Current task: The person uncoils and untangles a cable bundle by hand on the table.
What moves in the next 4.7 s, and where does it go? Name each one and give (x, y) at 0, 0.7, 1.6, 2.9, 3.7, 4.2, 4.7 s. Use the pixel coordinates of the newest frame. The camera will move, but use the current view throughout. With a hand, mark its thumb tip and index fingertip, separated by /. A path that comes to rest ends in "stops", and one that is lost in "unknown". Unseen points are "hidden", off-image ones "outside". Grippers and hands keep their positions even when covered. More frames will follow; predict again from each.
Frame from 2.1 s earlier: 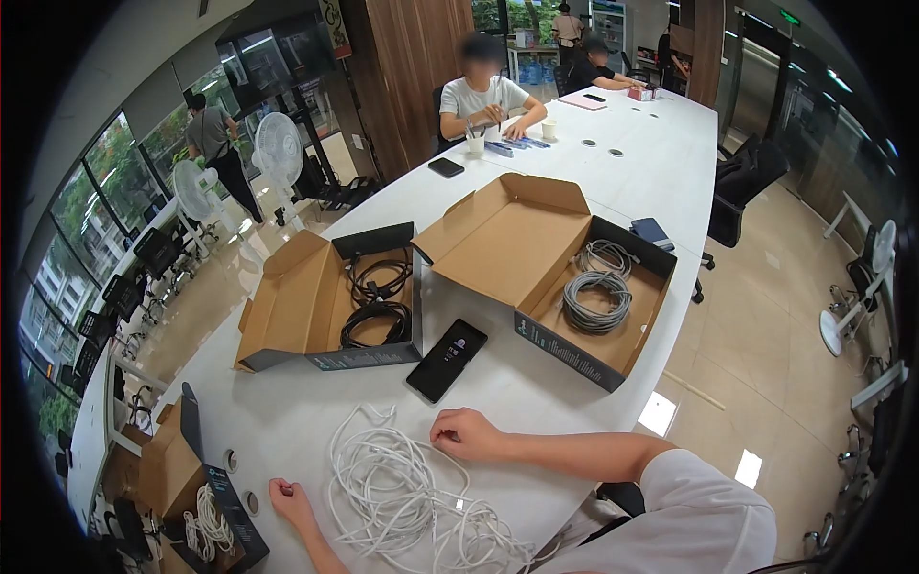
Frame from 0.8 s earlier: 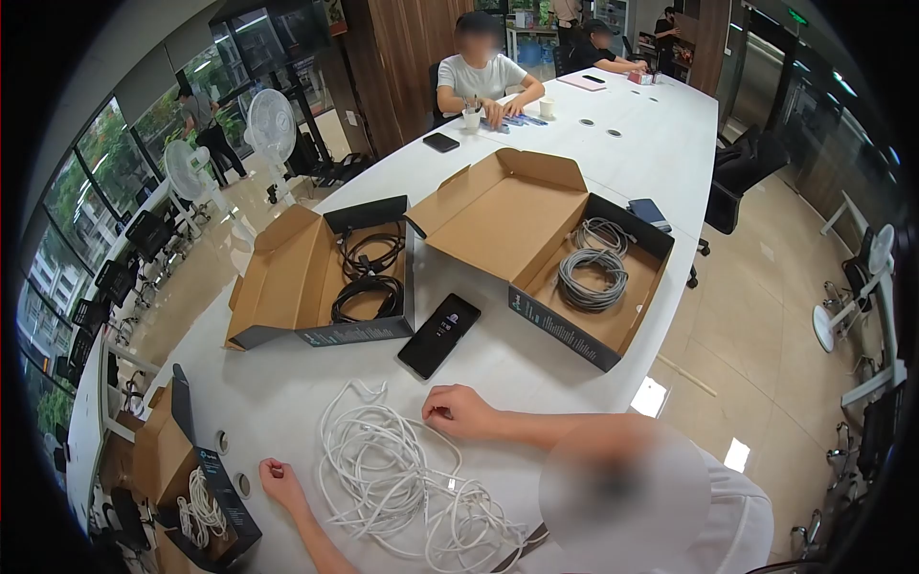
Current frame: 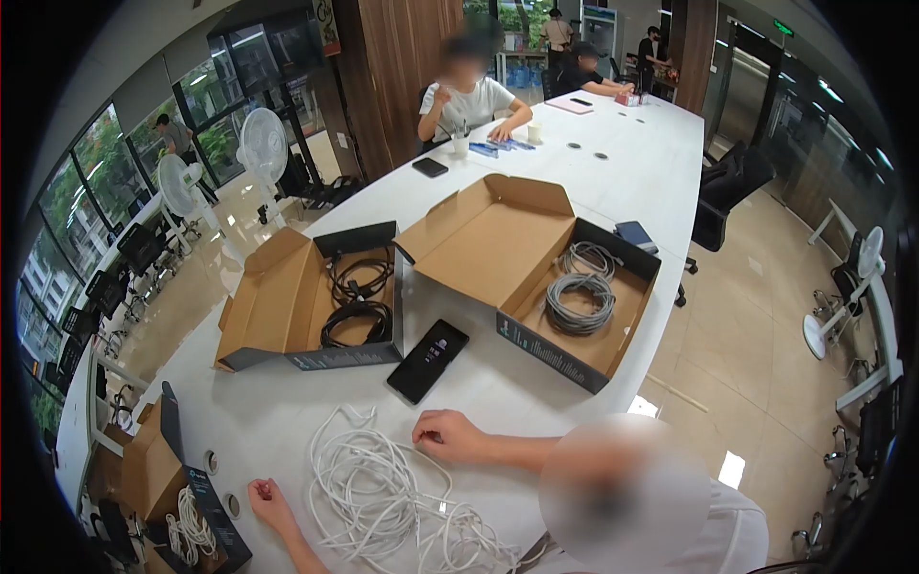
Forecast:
tangled white cable bundle: (388, 498) (388, 498) (388, 498) (388, 498) (378, 490) (375, 487) (373, 484)
left hand: (268, 480)/(266, 485) (266, 480)/(266, 484) (264, 485)/(262, 488) (453, 557)/(410, 531) (401, 524)/(366, 504) (399, 520)/(365, 509) (393, 517)/(362, 508)
right hand: (424, 440)/(418, 439) (425, 440)/(418, 440) (425, 438)/(418, 438) (431, 434)/(417, 417) (429, 437)/(420, 431) stops

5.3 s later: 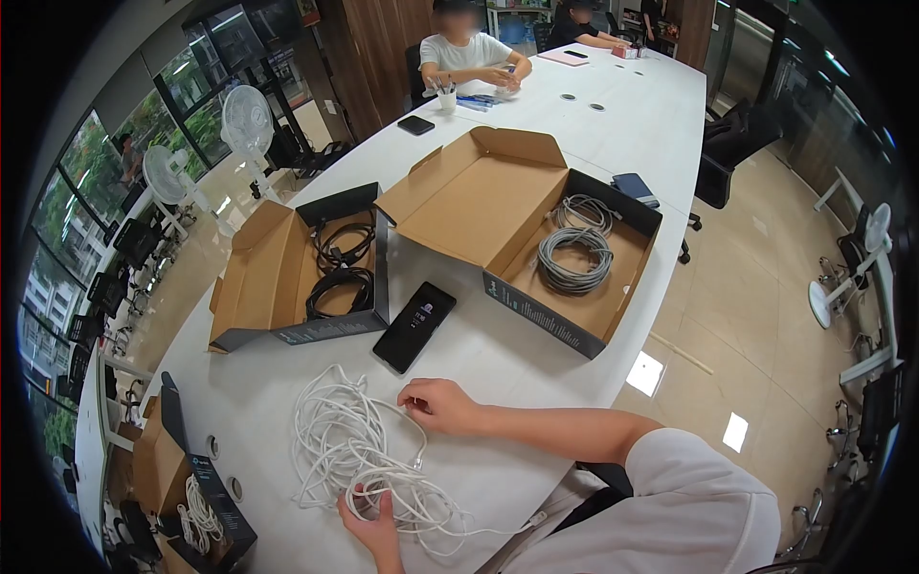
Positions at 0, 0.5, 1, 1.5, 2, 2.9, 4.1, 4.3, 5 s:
tangled white cable bundle: (366, 456) (364, 455) (364, 456) (360, 453) (361, 454) (359, 460) (355, 467) stops
open cardboard box with two black cable coils: (309, 271) (309, 271) (309, 271) (309, 271) (309, 271) (309, 271) (290, 276) stops
left hand: (387, 494)/(356, 489) (387, 495)/(350, 485) (387, 496)/(348, 487) (385, 498)/(344, 490) (386, 499)/(358, 490) (363, 527)/(381, 521) (356, 518)/(377, 511) (357, 519)/(377, 515) (334, 526)/(345, 519)

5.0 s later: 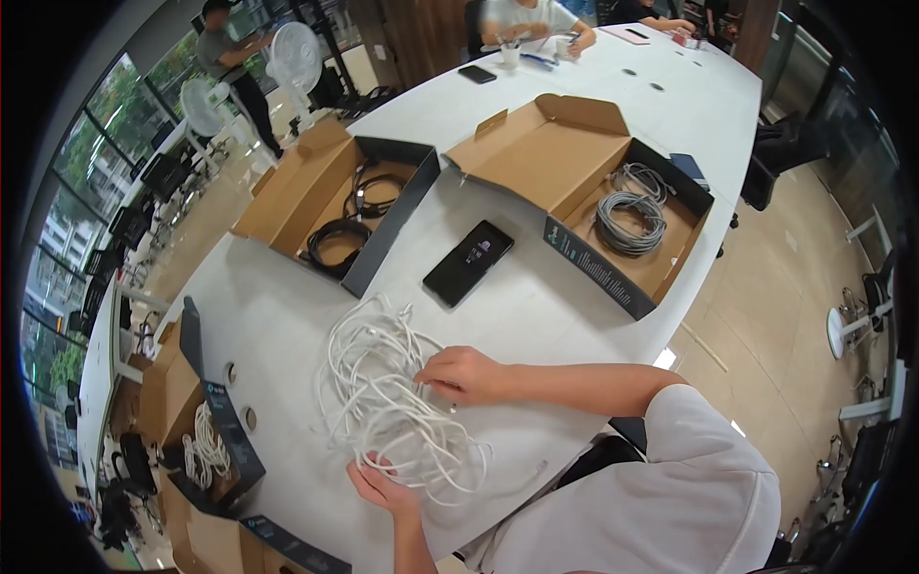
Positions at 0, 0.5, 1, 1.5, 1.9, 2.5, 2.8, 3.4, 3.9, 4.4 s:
tangled white cable bundle: (391, 402) (324, 397) (356, 382) stops
left hand: (359, 463)/(370, 457) (243, 467)/(259, 448) (303, 434)/(302, 422) (303, 440)/(302, 430) stops

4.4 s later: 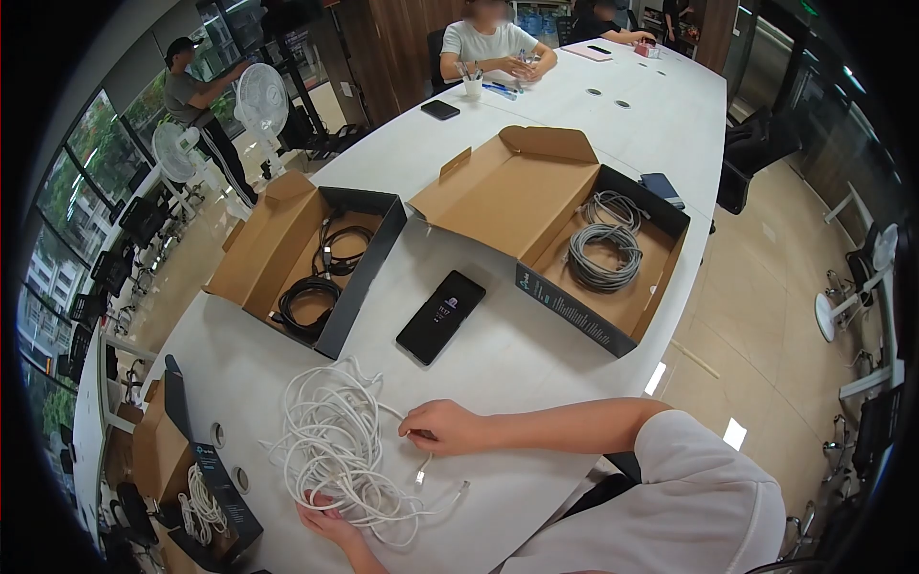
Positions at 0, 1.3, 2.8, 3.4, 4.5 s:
tangled white cable bundle: (339, 448) (331, 453) (341, 457) (340, 483) (295, 471)
left hand: (295, 506)/(299, 491) (310, 538)/(314, 537) (384, 523)/(369, 513) (310, 480)/(302, 487) (228, 462)/(238, 465)
right hand: (416, 440)/(409, 435) (421, 423)/(397, 406) (415, 398)/(405, 366) (422, 380)/(414, 367) (428, 394)/(423, 390)

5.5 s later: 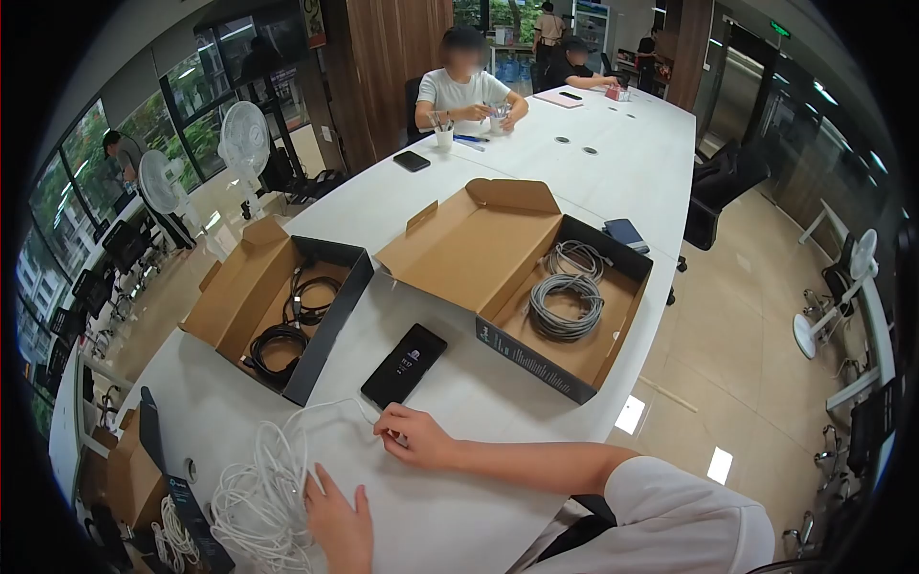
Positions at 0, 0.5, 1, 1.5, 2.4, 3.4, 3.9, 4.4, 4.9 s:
tangled white cable bundle: (270, 502) (266, 507) (252, 505) (250, 502) (253, 494) (264, 507) stops
left hand: (362, 494)/(316, 469) (363, 505)/(345, 497) (321, 484)/(285, 463) (302, 491)/(285, 480) (305, 494)/(297, 472) (378, 494)/(372, 470) (383, 494)/(373, 472) (375, 492)/(367, 486) (375, 491)/(366, 487)
right hand: (387, 437)/(381, 432) (388, 437)/(380, 433) (391, 435)/(385, 431) (389, 437)/(385, 434) (389, 439)/(382, 438) (386, 475)/(367, 466) (387, 473)/(366, 466) (386, 484)/(360, 466) (386, 484)/(360, 467)

